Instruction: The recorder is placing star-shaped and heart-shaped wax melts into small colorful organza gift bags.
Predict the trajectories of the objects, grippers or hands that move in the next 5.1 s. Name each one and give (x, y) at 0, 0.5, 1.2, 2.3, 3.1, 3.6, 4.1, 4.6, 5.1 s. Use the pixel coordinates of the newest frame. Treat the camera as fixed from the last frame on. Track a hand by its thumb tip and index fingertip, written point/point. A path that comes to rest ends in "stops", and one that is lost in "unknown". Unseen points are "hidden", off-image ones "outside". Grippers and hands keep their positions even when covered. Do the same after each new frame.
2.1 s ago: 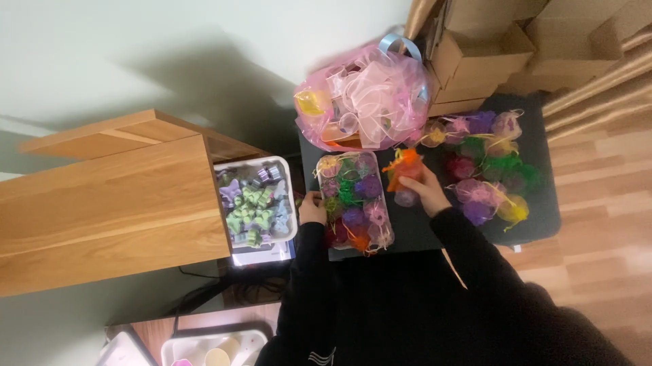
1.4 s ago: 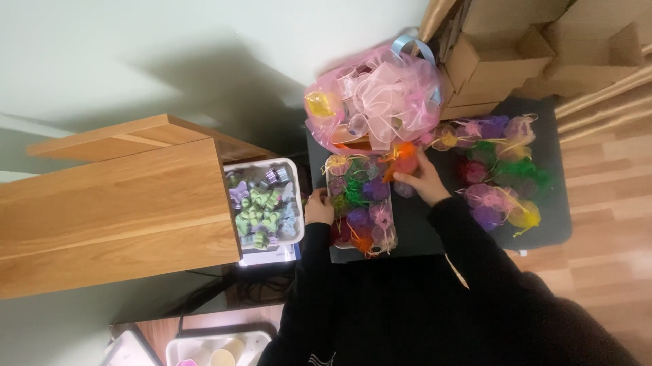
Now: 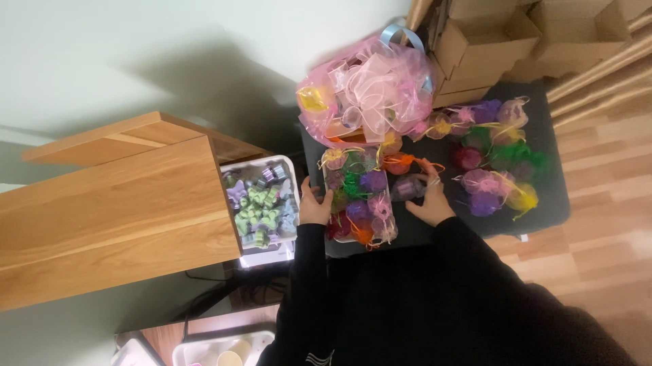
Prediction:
purple organza bag: (484, 203) (484, 203) (484, 203) (467, 209) (405, 211) (409, 212) (410, 212) (406, 213) (402, 215)
pair of pink organza bags: (487, 183) (487, 183) (487, 183) (476, 190) (468, 190) (462, 196) (418, 159) (428, 159) (438, 161)
left hand: (331, 192)/(307, 177) (330, 190)/(299, 174) (395, 198)/(372, 167) (477, 222)/(460, 180) (413, 222)/(397, 205) (419, 229)/(397, 199) (424, 229)/(404, 199) (441, 234)/(420, 201) (475, 228)/(460, 199)
right hand: (406, 204)/(427, 159) (403, 194)/(411, 173) (433, 196)/(446, 174) (493, 204)/(475, 178) (479, 202)/(460, 184) (466, 201)/(452, 186) (417, 169)/(415, 146) (419, 176)/(431, 142) (493, 220)/(504, 191)

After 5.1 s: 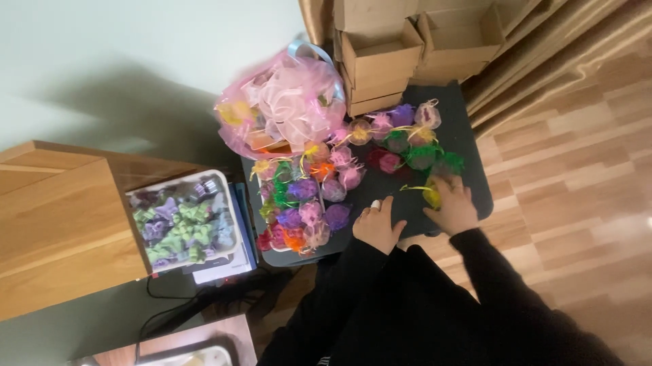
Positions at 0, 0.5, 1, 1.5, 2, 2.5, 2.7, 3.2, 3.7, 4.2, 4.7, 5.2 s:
filled yellow organza bag: (436, 194) (392, 199) (360, 201) stops
dark red organza bag: (386, 161) (386, 161) (386, 161) (386, 161) (402, 169) (389, 158) (384, 157) (371, 154) stops
pair of green organza bags: (433, 161) (433, 161) (433, 161) (433, 161) (425, 165) (410, 173) (402, 174) (388, 176) (378, 189) stops
pale pink and gold organza bags: (425, 125) (425, 125) (425, 125) (425, 125) (425, 125) (425, 125) (425, 125) (425, 125) (425, 125) (425, 125) (434, 130) (422, 182)
left hand: (403, 224)/(388, 197) (373, 219)/(353, 200) (346, 206)/(344, 199) (362, 209)/(345, 195) (403, 181)/(392, 148) (384, 168)/(379, 150) (374, 157)/(369, 147) (367, 180)/(362, 156) (366, 187)/(354, 170) (405, 167)/(397, 145) (403, 162)/(391, 143) (327, 168)/(310, 153)
right hand: (423, 215)/(430, 186) (392, 210)/(392, 185) (362, 213)/(357, 188) (428, 150)/(436, 130) (417, 182)/(438, 152) (406, 188)/(421, 162) (396, 189)/(409, 162) (382, 190)/(392, 166) (371, 202)/(386, 169) (442, 147)/(462, 112) (429, 153)/(430, 115) (418, 193)/(417, 169)

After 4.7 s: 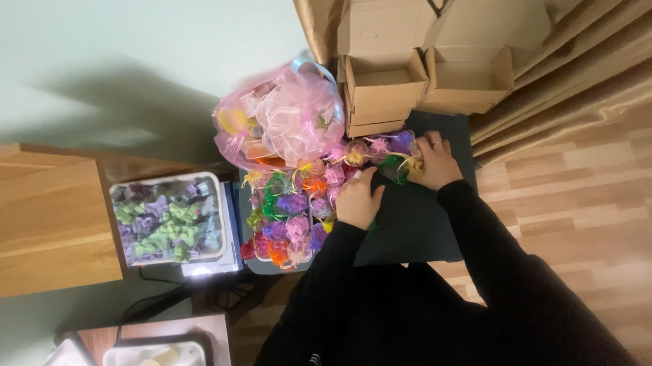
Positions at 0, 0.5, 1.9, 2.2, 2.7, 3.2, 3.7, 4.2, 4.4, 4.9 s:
pale pink and gold organza bags: (417, 158) (399, 208) (374, 183) stops
purple and green organza bags: (398, 156) (398, 156) (394, 151) (394, 150) (395, 154) (410, 196) (367, 243) (345, 233) (336, 236) (336, 236)
left hand: (381, 188)/(371, 167) (301, 188)/(285, 172) (337, 198)/(325, 177) (324, 200)/(312, 183) (316, 206)/(300, 193) (310, 212)/(293, 198) (299, 218)/(284, 201) (272, 233)/(260, 215) (268, 233)/(255, 215) (257, 235)/(246, 217)
right hand: (410, 178)/(415, 141) (395, 218)/(397, 194) (390, 176)/(401, 129) (385, 175)/(394, 138) (387, 179)/(391, 129) (402, 212)/(420, 168) (352, 263)/(381, 219) (322, 244)/(362, 216) (314, 247)/(356, 221) (319, 257)/(358, 223)

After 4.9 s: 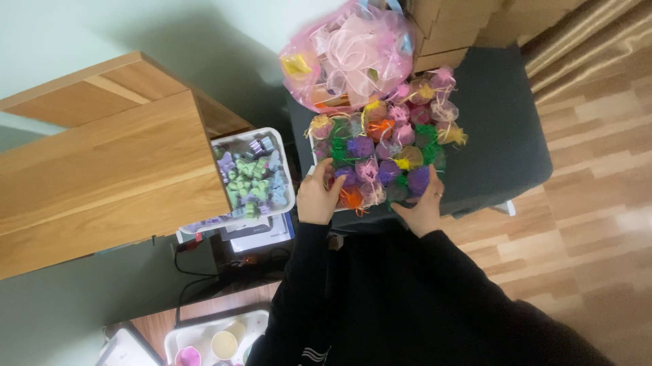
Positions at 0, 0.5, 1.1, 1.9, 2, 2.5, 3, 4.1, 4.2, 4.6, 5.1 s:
purple and green organza bags: (409, 185) (421, 190) stops
large pink plastic bag of pouches: (347, 58) (347, 58) (359, 50) (371, 57) (370, 54) (368, 60) (367, 67) stops
sheer yellow organza bag: (297, 66) (297, 66) (297, 66) (333, 68) (333, 66) (333, 70) (361, 98) (327, 193) (323, 198) (283, 217) (268, 223)
left hand: (343, 177)/(329, 159) (331, 176)/(319, 161) (339, 108)/(335, 99) (334, 83)/(321, 70) (334, 79)/(323, 73) (336, 93)/(311, 65) (333, 98)/(325, 95) (347, 217)/(325, 172) (335, 212)/(314, 177) (299, 216)/(265, 204) (284, 217)/(249, 210)
right hand: (396, 205)/(435, 167) (409, 163)/(427, 132) (338, 88)/(332, 75) (365, 94)/(366, 93) (362, 89)/(361, 86) (348, 83)/(334, 68) (388, 84)/(382, 72) (335, 209)/(329, 195) (323, 224)/(320, 206) (294, 204)/(288, 199) (274, 175)/(260, 162)

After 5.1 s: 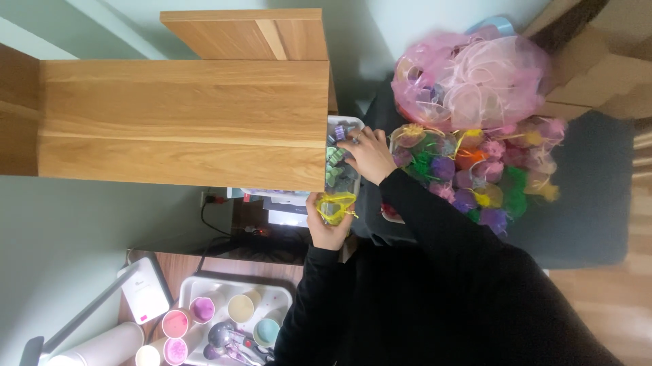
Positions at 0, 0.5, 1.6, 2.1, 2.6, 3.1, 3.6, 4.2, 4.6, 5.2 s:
sheer yellow organza bag: (334, 207) (337, 201) (461, 188) (496, 185) (464, 180) (444, 186) (411, 184) (366, 206) (364, 205) (408, 188)
green wax melt: (337, 156) (341, 156) (476, 184) (508, 186) hidden hidden hidden hidden hidden hidden
green wax melt: hidden hidden hidden hidden hidden hidden hidden (342, 172) (342, 173) (445, 142)
left hand: (352, 206)/(319, 189) (353, 200)/(325, 184) (473, 196)/(459, 149) (499, 193)/(484, 141) (479, 191)/(460, 153) (466, 205)/(435, 147) (423, 210)/(422, 191) (373, 231)/(371, 204) (368, 231)/(370, 205) (407, 219)/(414, 180)
right hand: (347, 161)/(339, 144) (349, 159)/(346, 149) (489, 195)/(493, 180) (503, 195)/(503, 182) (466, 197)/(459, 194) (454, 200)/(444, 195) (436, 195)/(426, 189) (345, 176)/(344, 159) (340, 186)/(343, 161) (451, 160)/(449, 125)

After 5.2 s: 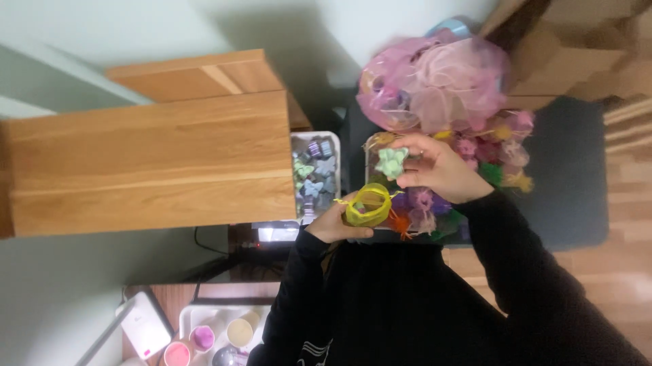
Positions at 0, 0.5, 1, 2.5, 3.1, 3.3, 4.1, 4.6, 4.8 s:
sheer yellow organza bag: (369, 205) (411, 205) (421, 206) (414, 196) (416, 187) (416, 184) (418, 187) (416, 158) (413, 153)
green wax melt: (392, 163) (434, 182) (425, 202) (420, 199) hidden hidden hidden hidden hidden
left hand: (371, 235)/(375, 194) (406, 224)/(412, 199) (415, 221)/(424, 197) (413, 201)/(416, 196) (393, 174)/(402, 167) (386, 170)/(398, 168) (403, 166)/(414, 166) (378, 158)/(369, 144) (378, 153)/(369, 140)
right hand: (400, 179)/(395, 145) (445, 193)/(431, 171) (437, 199)/(429, 196) (435, 192)/(427, 185) (442, 182)/(435, 174) (450, 183)/(445, 171) (411, 204)/(408, 177) (412, 160)/(419, 138) (421, 149)/(427, 128)

